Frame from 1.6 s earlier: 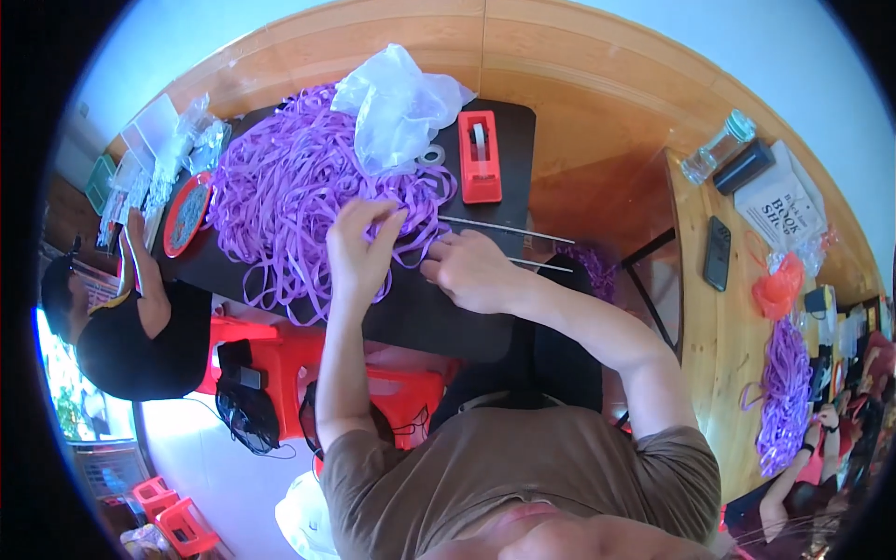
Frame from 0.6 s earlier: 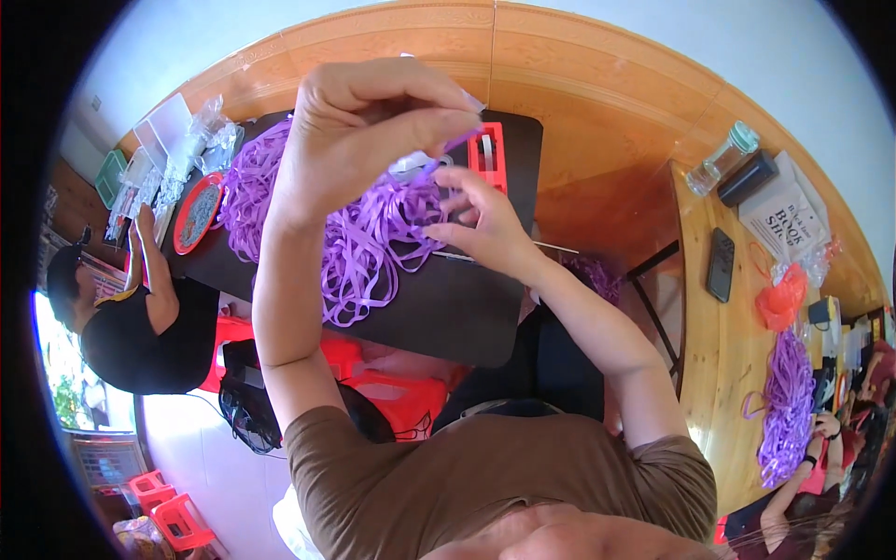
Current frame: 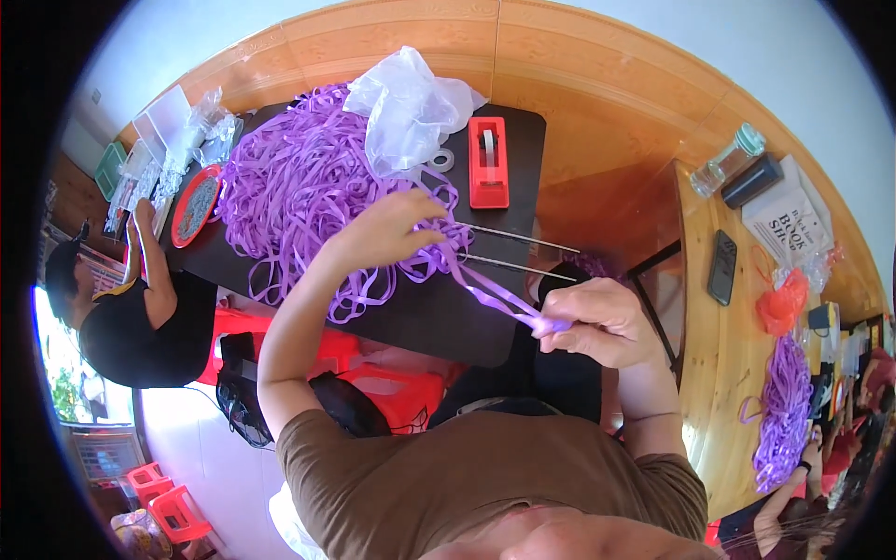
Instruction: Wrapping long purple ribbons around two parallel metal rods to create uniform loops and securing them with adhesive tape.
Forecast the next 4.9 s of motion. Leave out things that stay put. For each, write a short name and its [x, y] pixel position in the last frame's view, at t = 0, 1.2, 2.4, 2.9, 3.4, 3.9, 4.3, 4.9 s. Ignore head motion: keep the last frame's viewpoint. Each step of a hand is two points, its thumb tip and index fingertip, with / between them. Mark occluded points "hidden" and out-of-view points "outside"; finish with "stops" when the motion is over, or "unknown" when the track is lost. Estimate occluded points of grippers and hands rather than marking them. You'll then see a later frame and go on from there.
purple ribbon: [504, 298] [540, 247] [587, 345] [572, 352] [568, 351] [562, 327] [576, 339] [543, 304]
left hand: [437, 241]/[441, 217] [366, 210]/[357, 195] [569, 358]/[575, 358] [574, 358]/[578, 356] [573, 341]/[577, 347] [591, 308]/[591, 317] [605, 289]/[606, 304] [547, 182]/[562, 198]
right hand: [558, 347]/[552, 338] [597, 273]/[580, 278] [614, 355]/[618, 342] [582, 352]/[585, 336] [592, 349]/[586, 330] [599, 317]/[602, 302] [602, 304]/[604, 291] [595, 325]/[582, 316]

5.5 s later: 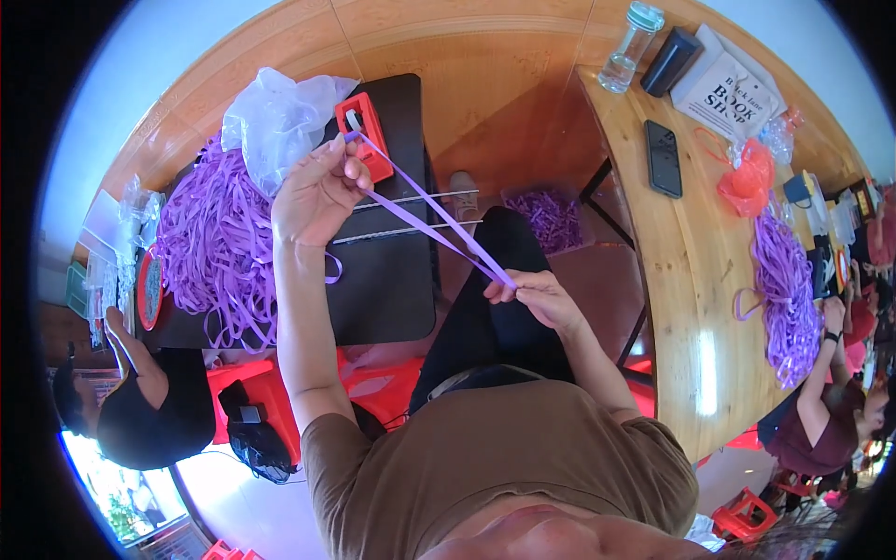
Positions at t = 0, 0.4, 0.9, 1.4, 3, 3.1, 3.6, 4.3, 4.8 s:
purple ribbon: [434, 231] [478, 263] [479, 309] [494, 305] [452, 252] [453, 259] [459, 257] [458, 235] [448, 231]
left hand: [330, 140]/[350, 145] [425, 181]/[438, 191] [498, 274]/[495, 285] [399, 236]/[408, 237] [232, 255]/[237, 255] [232, 256]/[236, 254] [254, 230]/[257, 225] [239, 246]/[247, 245] [242, 253]/[241, 234]
right hand: [519, 296]/[506, 302] [538, 277]/[532, 258] [511, 280]/[509, 262] [594, 226]/[590, 216] [709, 253]/[701, 255] [709, 253]/[701, 253] [704, 255]/[694, 250] [707, 241]/[701, 239] [706, 240]/[700, 237]

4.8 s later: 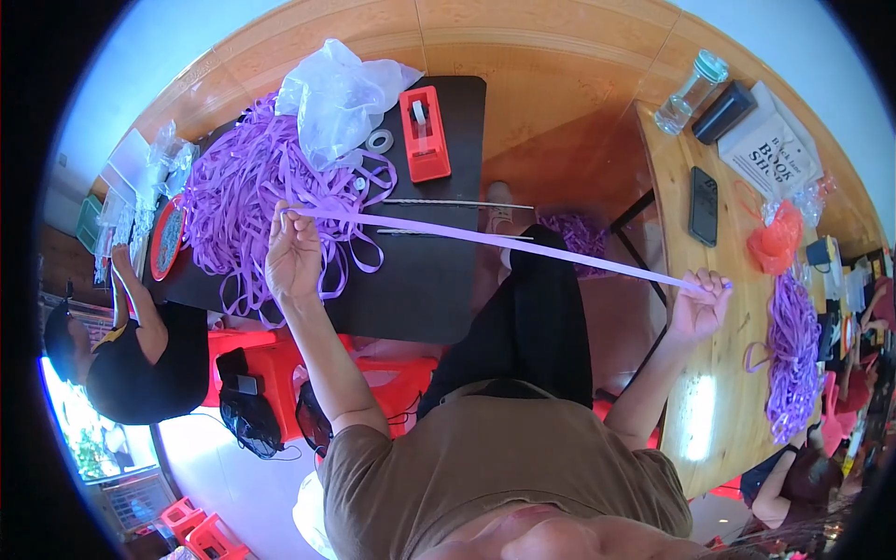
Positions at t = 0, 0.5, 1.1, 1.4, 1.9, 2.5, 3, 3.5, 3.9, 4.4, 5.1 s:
purple ribbon: [504, 242] [496, 242] [502, 269] [537, 333] [531, 335] [527, 321] [531, 329] [524, 341] [544, 320] [538, 337] [552, 312]
left hand: [278, 223]/[281, 203] [287, 228]/[290, 208] [297, 222]/[308, 210] [445, 251]/[456, 249] [520, 291]/[528, 280] [530, 303]/[540, 287] [532, 322]/[541, 293] [538, 322]/[552, 292] [534, 316]/[545, 293] [532, 318]/[539, 317] [535, 313]/[541, 311]
right hand: [733, 291]/[728, 287] [732, 289]/[726, 285] [727, 286]/[721, 277] [636, 271]/[633, 261] [545, 306]/[551, 295] [542, 315]/[553, 307] [545, 333]/[549, 320] [539, 334]/[547, 309] [548, 328]/[554, 310] [552, 321]/[554, 309] [556, 317]/[558, 295]

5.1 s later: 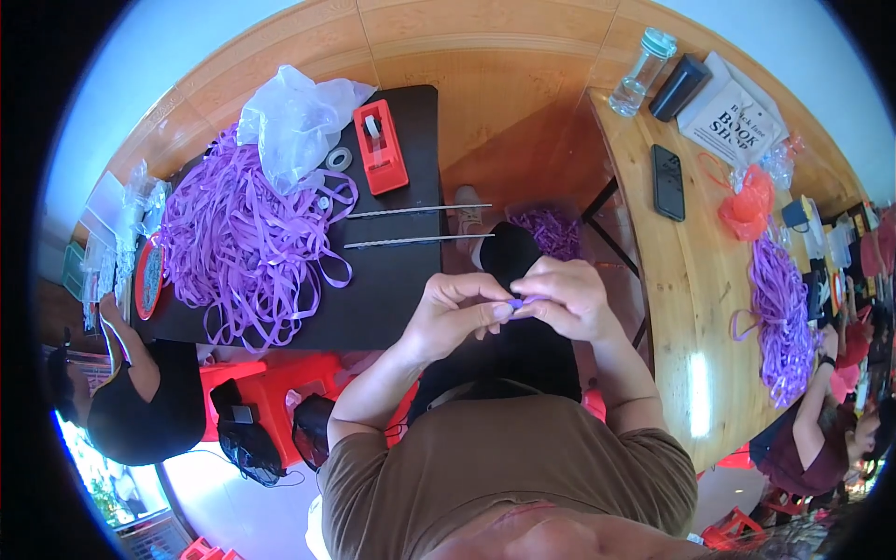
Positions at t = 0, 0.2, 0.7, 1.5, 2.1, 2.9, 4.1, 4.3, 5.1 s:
purple ribbon: [518, 302] [519, 325] [519, 294] [479, 246] [504, 302] [498, 230] [467, 262] [464, 264] [463, 289]
left hand: [501, 306]/[507, 303] [501, 303]/[509, 294] [512, 318]/[524, 305] [457, 185]/[464, 161] [505, 313]/[512, 291] [500, 255]/[504, 249] [472, 317]/[474, 315] [469, 325]/[470, 321] [467, 344]/[469, 338]
right hand: [523, 307]/[520, 285] [534, 296]/[532, 276] [531, 271]/[526, 256] [501, 317]/[496, 317] [508, 290]/[506, 269] [502, 195]/[497, 189] [462, 282]/[460, 283] [466, 312]/[464, 311] [465, 381]/[463, 380]

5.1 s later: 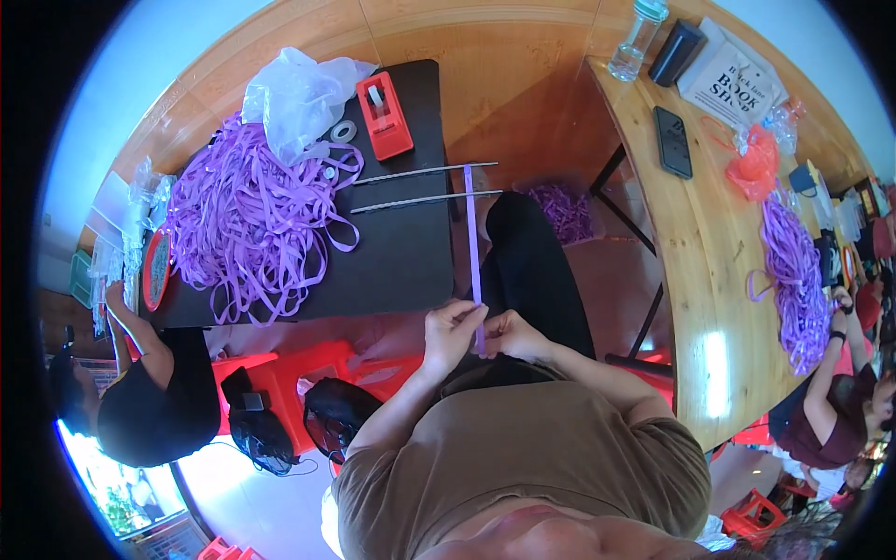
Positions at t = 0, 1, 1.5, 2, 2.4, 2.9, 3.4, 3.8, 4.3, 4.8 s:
purple ribbon: [473, 255] [477, 243] [479, 248] [484, 247] [481, 250] [476, 234] [464, 146] [467, 167] [476, 206] [474, 217]
left hand: [480, 311]/[482, 305] [484, 301]/[484, 302] [485, 303]/[485, 308] [488, 303]/[486, 308] [488, 312]/[488, 315] [483, 312]/[484, 308] [490, 275]/[502, 270] [488, 249]/[485, 237] [474, 205]/[477, 195] [483, 252]/[492, 247]
right hand: [479, 351]/[477, 350] [506, 315]/[502, 299] [491, 479]/[490, 456] [458, 395]/[391, 340] [498, 241]/[480, 222] [482, 263]/[473, 256] [466, 124]/[468, 122] [457, 155]/[464, 157] [474, 213]/[467, 211] [502, 291]/[499, 295]

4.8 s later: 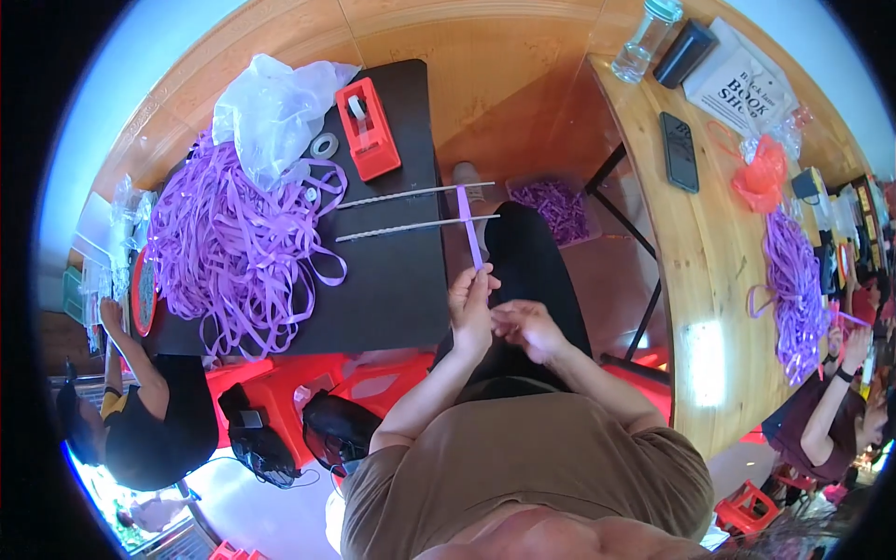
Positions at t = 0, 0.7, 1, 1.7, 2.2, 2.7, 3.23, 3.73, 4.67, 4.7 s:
purple ribbon: [470, 235] [470, 243] [471, 242] [472, 238] [462, 201] [471, 218] [462, 212] stops
left hand: [480, 273]/[489, 267] [482, 308]/[481, 303] [481, 308]/[481, 312] [484, 324]/[486, 319] [503, 295]/[498, 273] [472, 219]/[450, 198] [468, 216]/[468, 202] [478, 222]/[475, 210] [437, 213]/[471, 214] [436, 213]/[472, 215]
right hand: [500, 311]/[497, 315] [475, 280]/[476, 286] [481, 283]/[480, 288] [485, 310]/[477, 304] [479, 175]/[477, 169] [459, 191]/[458, 194] [483, 224]/[473, 210] [470, 231]/[464, 232] [521, 219]/[516, 218] [525, 215]/[520, 213]

